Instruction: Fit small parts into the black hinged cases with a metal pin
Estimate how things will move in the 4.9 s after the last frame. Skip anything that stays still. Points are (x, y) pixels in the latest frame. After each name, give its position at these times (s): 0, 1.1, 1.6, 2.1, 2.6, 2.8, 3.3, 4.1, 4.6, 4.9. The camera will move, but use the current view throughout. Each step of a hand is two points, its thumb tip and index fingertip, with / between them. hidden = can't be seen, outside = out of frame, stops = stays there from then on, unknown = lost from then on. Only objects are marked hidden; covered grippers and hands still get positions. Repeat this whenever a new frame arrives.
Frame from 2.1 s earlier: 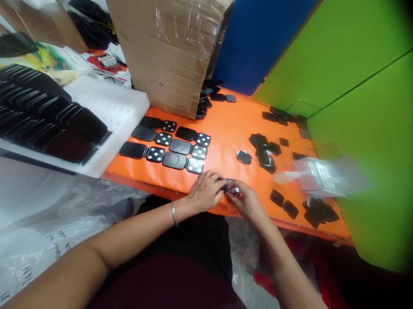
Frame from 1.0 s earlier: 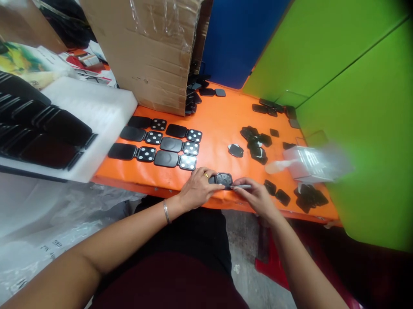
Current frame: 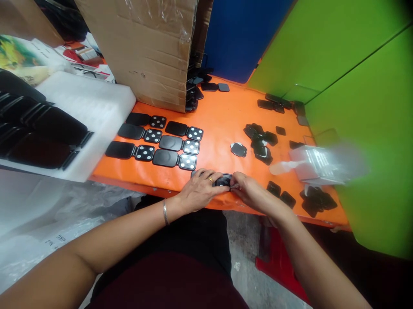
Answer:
metal pin: (235, 186) (238, 187) (233, 187) (236, 187) (235, 185) (232, 186) (250, 196) (238, 187) stops
right hand: (235, 188)/(236, 188) (234, 187)/(236, 188) (236, 189)/(237, 191) (237, 190)/(236, 192) (237, 189)/(236, 188) (237, 191)/(237, 192) (241, 201)/(244, 199) (232, 189)/(233, 188) (231, 190)/(233, 189) (233, 191)/(234, 192)

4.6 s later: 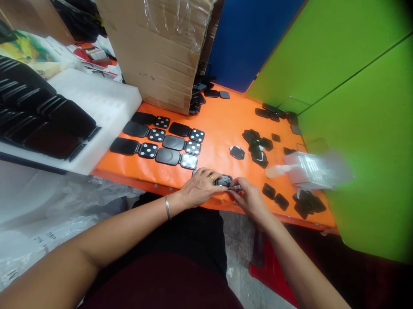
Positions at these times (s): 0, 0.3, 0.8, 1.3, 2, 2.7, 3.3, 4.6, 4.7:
metal pin: (236, 187) (235, 187) (254, 192) (236, 183) (236, 187) (236, 185) (237, 187) (235, 180) (234, 179)
right hand: (230, 189)/(232, 188) (232, 190)/(233, 191) (245, 195)/(246, 195) (231, 186)/(231, 187) (231, 193)/(232, 192) (233, 194)/(231, 194) (230, 193)/(232, 191) (230, 180)/(231, 181) (231, 181)/(231, 181)

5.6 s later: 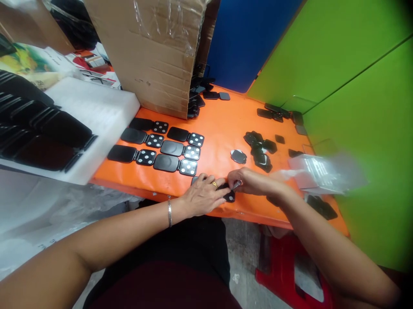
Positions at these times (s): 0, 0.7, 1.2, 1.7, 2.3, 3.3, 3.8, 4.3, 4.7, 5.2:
metal pin: (236, 185) (248, 199) (227, 186) (230, 190) (232, 189) hidden hidden (228, 188) (263, 188) (257, 190)
black hinged case: (223, 191) (220, 191) (218, 190) (216, 189) (219, 189) (215, 189) (214, 190) (217, 190) stops
left hand: (226, 199)/(230, 189) (225, 201)/(227, 189) (222, 200)/(223, 191) (220, 198)/(224, 194) (220, 197)/(224, 196) (219, 197)/(222, 195) (218, 197)/(223, 190) (219, 195)/(222, 191) (217, 195)/(222, 190) (218, 196)/(223, 186)
right hand: (236, 187)/(233, 191) (242, 199)/(241, 196) (230, 191)/(226, 199) (228, 195)/(228, 191) (227, 192)/(228, 192) (224, 187)/(221, 191) (224, 185)/(222, 186) (226, 193)/(226, 190) (260, 188)/(262, 185) (251, 186)/(252, 186)

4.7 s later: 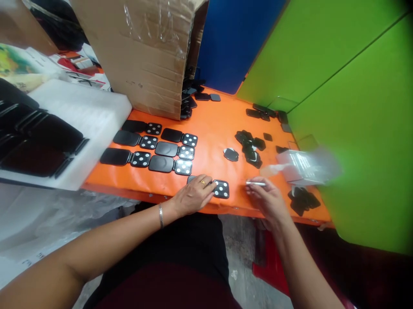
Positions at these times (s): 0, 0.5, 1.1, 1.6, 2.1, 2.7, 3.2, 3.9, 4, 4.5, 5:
metal pin: (256, 183) (250, 185) (257, 185) (261, 185) (260, 184) (260, 185) (259, 185) (256, 184) (250, 182) (244, 172) (244, 176)
black hinged case: (214, 187) (214, 188) (219, 188) (225, 193) (229, 167) (249, 150) (222, 154) (222, 145) (223, 146) (228, 146) (232, 145)
small stack of shiny plates: (230, 154) (230, 154) (230, 154) (230, 154) (230, 154) (230, 154) (230, 154) (230, 154) (230, 154) (237, 152) (243, 148)
left hand: (213, 192)/(218, 188) (214, 193)/(219, 184) (213, 192)/(222, 185) (222, 199)/(228, 180) (222, 179)/(221, 166) (239, 157)/(239, 149) (218, 163)/(216, 152) (218, 152)/(218, 144) (219, 153)/(219, 144) (217, 148)/(225, 145) (221, 148)/(233, 144)
right hand: (252, 182)/(254, 180) (244, 182)/(245, 182) (253, 182)/(252, 181) (258, 183)/(256, 179) (257, 183)/(255, 179) (256, 182)/(256, 179) (254, 182)/(255, 180) (252, 181)/(251, 179) (248, 180)/(245, 178) (240, 169)/(239, 165) (238, 150)/(235, 150)

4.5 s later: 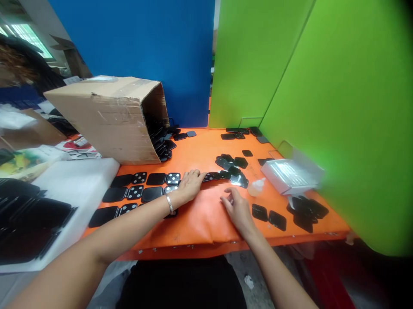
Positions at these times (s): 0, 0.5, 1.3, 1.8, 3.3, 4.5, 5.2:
metal pin: (229, 198) (229, 204) (228, 214) (238, 222) (233, 220) (226, 216) (206, 217)
black hinged case: (185, 136) (185, 136) (185, 136) (185, 136) (193, 155) (207, 216) (201, 219)
small stack of shiny plates: (220, 177) (224, 174) (237, 173) stops
left hand: (199, 180)/(207, 175) (201, 180)/(211, 173) (208, 189)/(211, 180) (204, 176)/(206, 168) (195, 153)/(193, 153) (206, 222)/(208, 210) (207, 221)/(208, 212)
right hand: (224, 196)/(223, 193) (218, 177)/(218, 177) (224, 188)/(220, 187) (233, 197)/(226, 200) (229, 197)/(224, 201) (220, 216)/(223, 212) (213, 221)/(205, 221)

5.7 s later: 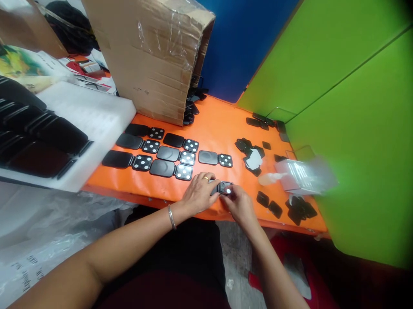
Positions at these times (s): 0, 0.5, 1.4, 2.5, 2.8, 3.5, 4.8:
metal pin: (228, 191) (226, 189) (231, 190) (236, 190) (237, 189) (238, 182) (236, 187)
left hand: (217, 193)/(222, 183) (218, 191)/(221, 184) (218, 191)/(221, 183) (212, 193)/(230, 193) (212, 192)/(232, 192) (218, 193)/(232, 193) (220, 191)/(229, 186)
right hand: (223, 194)/(224, 191) (225, 193)/(224, 194) (231, 191)/(231, 192) (235, 194)/(234, 195) (235, 199)/(236, 199) (233, 183)/(234, 183) (234, 193)/(234, 192)

